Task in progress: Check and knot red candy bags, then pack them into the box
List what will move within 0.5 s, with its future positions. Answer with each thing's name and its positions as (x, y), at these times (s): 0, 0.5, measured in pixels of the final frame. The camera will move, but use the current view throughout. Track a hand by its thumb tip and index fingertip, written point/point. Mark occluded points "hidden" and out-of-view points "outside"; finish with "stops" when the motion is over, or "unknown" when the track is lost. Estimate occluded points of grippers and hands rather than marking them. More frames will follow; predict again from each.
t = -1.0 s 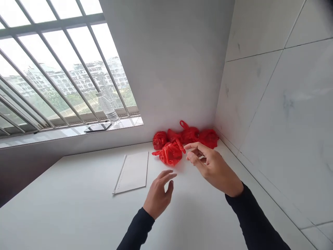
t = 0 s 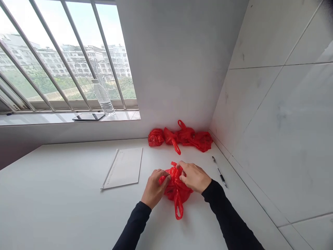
left hand: (171, 177)/(170, 180) (150, 174)/(149, 171)
right hand: (183, 177)/(177, 170) (192, 169)/(187, 161)

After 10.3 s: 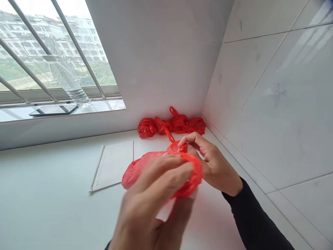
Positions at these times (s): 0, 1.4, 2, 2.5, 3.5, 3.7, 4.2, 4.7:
red plastic candy bag: (153, 170) (158, 186) (184, 200) (175, 200) (171, 197) (169, 198) (162, 192) (173, 195)
right hand: (184, 151)/(179, 152) (202, 136)/(196, 143) (172, 181)/(168, 178) (180, 163)/(176, 163) (179, 166)/(170, 155) (176, 167)/(172, 166) (180, 165)/(179, 167) (172, 157)/(162, 162)

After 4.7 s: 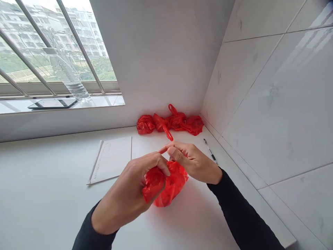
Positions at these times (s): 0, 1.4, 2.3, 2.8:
red plastic candy bag: (168, 184) (170, 171) (184, 169) (185, 173)
left hand: (162, 178)/(167, 180) (158, 156)/(160, 159) (203, 176)/(188, 192) (187, 196)/(180, 212)
right hand: (168, 149)/(159, 155) (177, 138)/(174, 139) (188, 131)/(192, 134) (188, 129)/(190, 128)

